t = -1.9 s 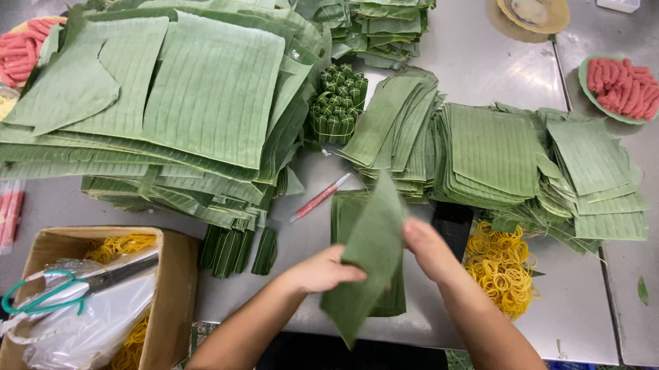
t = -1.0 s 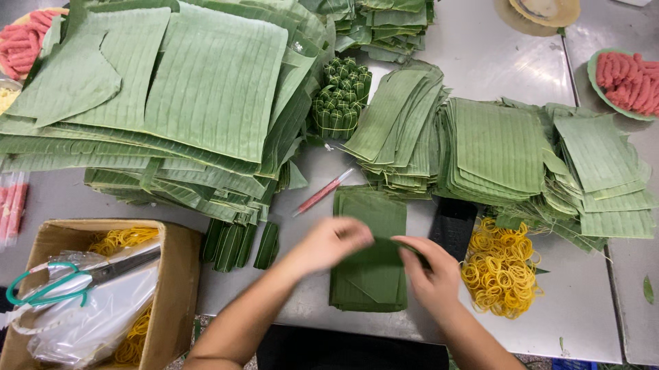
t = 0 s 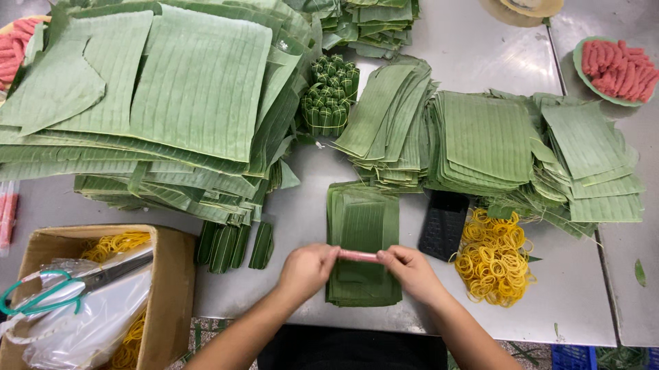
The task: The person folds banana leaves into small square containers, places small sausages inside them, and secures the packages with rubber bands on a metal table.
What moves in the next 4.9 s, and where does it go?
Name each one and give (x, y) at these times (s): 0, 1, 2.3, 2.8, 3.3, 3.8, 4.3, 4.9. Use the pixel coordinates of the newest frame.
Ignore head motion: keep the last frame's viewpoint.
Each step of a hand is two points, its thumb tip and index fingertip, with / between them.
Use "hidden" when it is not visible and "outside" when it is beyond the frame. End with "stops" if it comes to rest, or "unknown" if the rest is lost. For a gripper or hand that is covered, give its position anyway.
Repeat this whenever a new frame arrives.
banana leaf wrapper: (364, 245) (364, 245) (364, 245) (366, 241) (365, 228) (365, 211) (363, 227) (378, 243)
left hand: (335, 252)/(335, 253) (359, 260)/(360, 248) (363, 257)/(362, 254) (362, 256)/(361, 244) (361, 236)/(360, 228) (356, 222)/(361, 203) (374, 245)/(379, 227) (369, 274)/(371, 208)
right hand: (380, 256)/(386, 267) (368, 258)/(369, 245) (379, 267)/(372, 249) (371, 257)/(372, 241) (371, 246)/(369, 229) (371, 223)/(371, 205) (377, 241)/(375, 215) (383, 269)/(375, 229)

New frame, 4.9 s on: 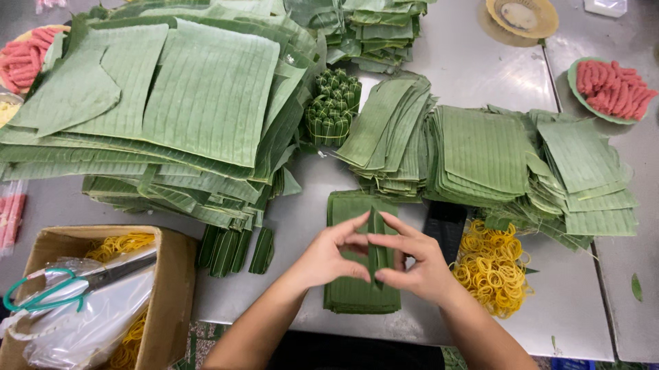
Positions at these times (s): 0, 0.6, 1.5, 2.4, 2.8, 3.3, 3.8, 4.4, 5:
banana leaf wrapper: (376, 248) (380, 266) (398, 272) (406, 278) (361, 243) (351, 256) (350, 238) (352, 249) (357, 278)
yellow rubber band: hidden hidden hidden (441, 246) (373, 248) (366, 253) (347, 241) (353, 249) (366, 285)
left hand: (367, 278)/(369, 214) (361, 269)/(389, 240) (385, 299)/(401, 243) (399, 312)/(406, 246) (360, 274)/(362, 217) (349, 283)/(359, 228) (351, 264)/(354, 216) (373, 272)/(345, 219) (355, 314)/(367, 243)
right hand: (381, 273)/(373, 234) (372, 274)/(367, 263) (406, 249)/(397, 247) (451, 246)/(451, 241) (375, 247)/(377, 247) (374, 242)/(367, 249) (352, 275)/(358, 273) (367, 257)/(353, 236) (378, 257)/(363, 256)

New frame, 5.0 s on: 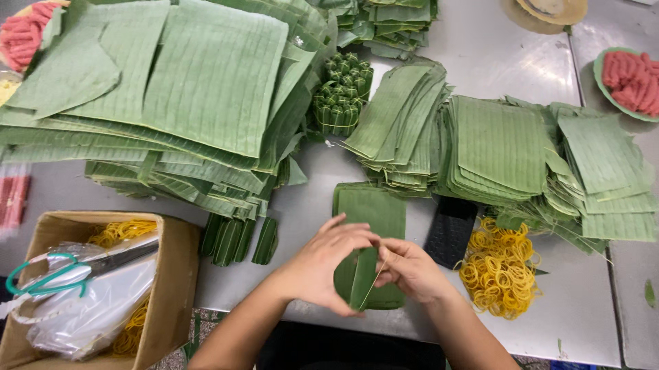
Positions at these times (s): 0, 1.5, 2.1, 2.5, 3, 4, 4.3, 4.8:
banana leaf wrapper: (361, 276) (277, 247) stops
bunch of plastic-wrapped sausages: (12, 199) (73, 179) (40, 213) (237, 212) (358, 197) (312, 198) stops
pair of plastic-wrapped sausages: hidden hidden (52, 202) (52, 202) (52, 202) (192, 296) (297, 204) (303, 206)
banana leaf strip: (384, 111) (384, 111) (384, 111) (384, 111) (384, 111) (384, 111) (376, 111) (388, 140)
left hand: (359, 312)/(374, 241) (98, 201)/(32, 172) (50, 221)/(43, 216) (226, 265)/(219, 187) (61, 159)/(48, 166) (202, 313)/(203, 278) (306, 217)/(280, 194) (364, 207)/(339, 174)
right hand: (383, 254)/(368, 252) (347, 261)/(341, 239) (323, 256)/(312, 240) (283, 223)/(259, 199) (363, 175)/(360, 175) (369, 182)/(380, 159) (354, 158)/(361, 143) (393, 178)/(392, 171)

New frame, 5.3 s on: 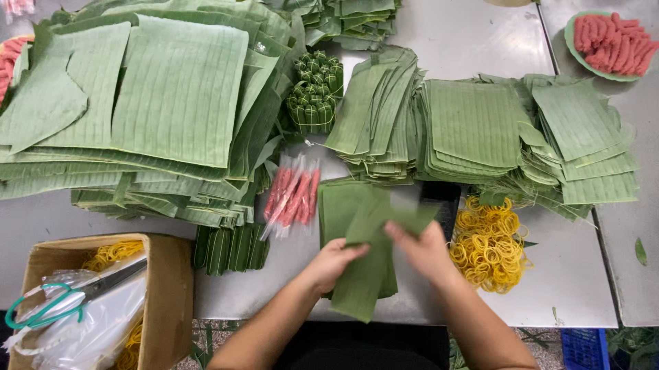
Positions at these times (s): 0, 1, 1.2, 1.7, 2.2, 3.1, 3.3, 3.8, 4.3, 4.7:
banana leaf strip: (368, 252) (359, 242) (355, 227) (359, 231) (357, 229) (359, 223) (355, 221) (359, 241) (360, 237) (365, 233)
left hand: (365, 248)/(373, 247) (339, 221)/(332, 213) (305, 199)/(293, 194) (331, 236)/(342, 234) (349, 248)/(339, 252) (357, 238)/(357, 230) (351, 250)/(353, 246) (330, 276)/(342, 268) (361, 254)/(363, 245) (360, 240)/(357, 230)
right hand: (385, 238)/(377, 226) (376, 248)/(368, 231) (350, 259)/(337, 247) (380, 248)/(373, 257) (372, 253)/(376, 248) (370, 241)/(365, 230) (374, 240)/(363, 225) (380, 265)/(369, 244) (379, 273)/(371, 245) (376, 256)/(371, 236)

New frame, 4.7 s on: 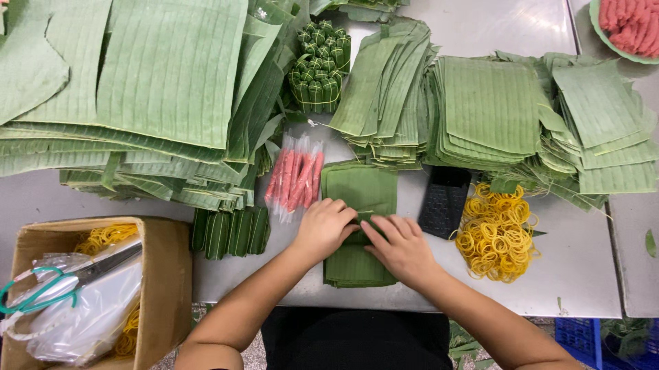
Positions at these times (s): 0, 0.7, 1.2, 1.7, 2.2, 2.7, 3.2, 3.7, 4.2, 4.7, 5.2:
banana leaf wrapper: (360, 225) (362, 218) (362, 202) (358, 185) (362, 221) (368, 231) (375, 262) (367, 275) (368, 274) (392, 275) (408, 284)
yellow rubber band: hidden hidden hidden hidden hidden (477, 275) (368, 330) hidden hidden hidden hidden
left hand: (355, 230)/(351, 219) (361, 224)/(357, 216) (353, 215)/(353, 202) (353, 194)/(350, 173) (358, 230)/(353, 208) (362, 227)/(362, 189) (361, 301)/(367, 222) (368, 287)/(377, 235) (349, 270)/(385, 263) (377, 293)/(399, 254) (405, 305)/(405, 249)
right hand: (371, 248)/(367, 227) (370, 235)/(368, 221) (368, 211)/(366, 194) (371, 196)/(367, 175) (404, 218)/(399, 217) (515, 312)/(474, 266) (380, 296)/(382, 247) (368, 294)/(362, 263) (353, 282)/(351, 268) (398, 262)/(392, 259) (413, 262)/(402, 249)

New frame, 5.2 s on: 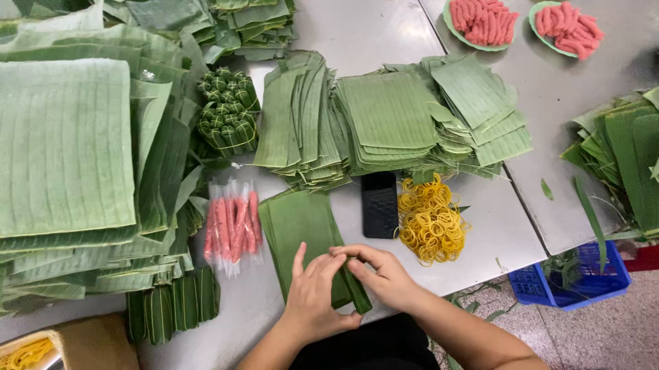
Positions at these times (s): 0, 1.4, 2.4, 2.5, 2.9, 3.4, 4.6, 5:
banana leaf wrapper: (354, 287) (283, 265) (280, 298) (273, 316) (139, 308) (139, 316) stops
yellow rubber band: hidden (280, 266) (295, 295) (281, 313) hidden hidden hidden hidden
banana leaf strip: (278, 118) (278, 118) (278, 118) (278, 118) (271, 124) (280, 239) (293, 249) (294, 245)
left hand: (358, 308)/(341, 256) (282, 292)/(294, 236) (292, 337)/(279, 256) (276, 361)/(271, 272) (182, 329)/(177, 289) (285, 258)/(298, 250) (237, 218)/(225, 216) (281, 254)/(284, 241)
right hand: (353, 265)/(341, 256) (297, 299)/(296, 289) (296, 260)/(286, 268) (289, 268)/(291, 281) (260, 192)/(262, 163) (316, 252)/(312, 235) (298, 267)/(278, 258) (310, 260)/(304, 256)

